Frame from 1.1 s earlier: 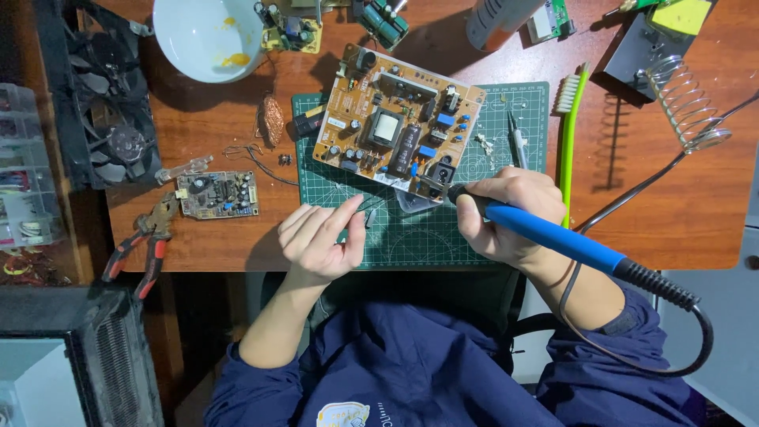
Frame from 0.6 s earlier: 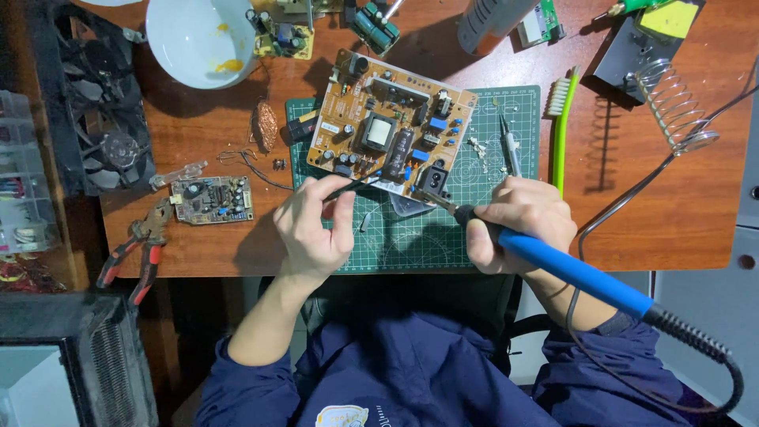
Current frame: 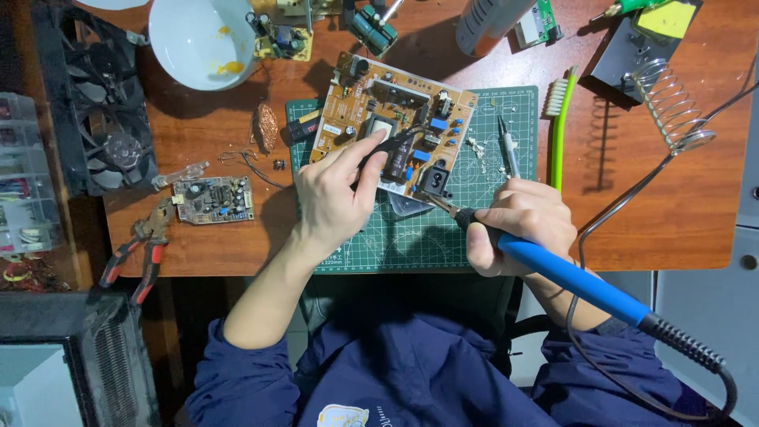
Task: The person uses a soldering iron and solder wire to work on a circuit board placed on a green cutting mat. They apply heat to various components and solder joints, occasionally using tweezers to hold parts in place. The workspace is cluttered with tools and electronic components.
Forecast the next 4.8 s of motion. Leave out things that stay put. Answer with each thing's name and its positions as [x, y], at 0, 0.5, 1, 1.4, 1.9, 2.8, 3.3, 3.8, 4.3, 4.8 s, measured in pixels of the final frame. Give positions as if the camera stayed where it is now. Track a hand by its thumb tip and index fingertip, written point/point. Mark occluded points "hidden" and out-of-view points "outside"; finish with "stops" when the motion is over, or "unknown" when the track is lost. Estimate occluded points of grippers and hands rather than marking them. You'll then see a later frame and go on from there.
blue-handled soldering iron: [565, 273] [544, 253] [536, 247] [536, 241] [540, 243] [541, 257] [538, 251] [541, 246] [552, 248] [595, 246]
black tweezers: [389, 145] [362, 177] [368, 180] [369, 179] [366, 184] [363, 192] [363, 192] [365, 192] [367, 180] [375, 177]
left hand: [380, 153]/[386, 139] [351, 189]/[356, 183] [352, 198]/[358, 187] [357, 198]/[360, 186] [358, 200]/[361, 186] [352, 204]/[354, 192] [353, 209]/[352, 193] [356, 210]/[356, 192] [359, 199]/[357, 187] [365, 190]/[374, 169]
right hand: [470, 222]/[475, 218] [457, 207]/[462, 205] [454, 204]/[458, 202] [453, 201]/[457, 199] [458, 203]/[462, 201] [456, 209]/[460, 207] [456, 206]/[459, 204] [458, 203]/[464, 202] [468, 203]/[472, 204] [499, 197]/[504, 196]

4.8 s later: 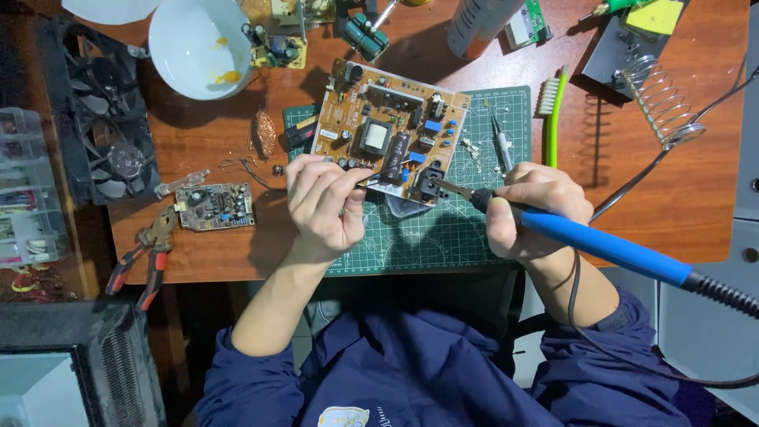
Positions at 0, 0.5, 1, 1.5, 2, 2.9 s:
blue-handled soldering iron: [589, 241] [588, 237] [585, 243] [698, 232] [686, 227] [671, 229]
black tweezers: [371, 179] [368, 170] [370, 174] [410, 235] [424, 228] [428, 224]
left hand: [361, 192]/[370, 171] [355, 189]/[366, 167] [356, 193]/[367, 169] [404, 240]/[412, 227] [414, 234]/[416, 225] [419, 232]/[420, 221]
right hand: [494, 195]/[499, 194] [480, 193]/[485, 195] [502, 199]/[505, 194] [627, 191]/[641, 188] [599, 186]/[610, 180] [580, 187]/[595, 184]

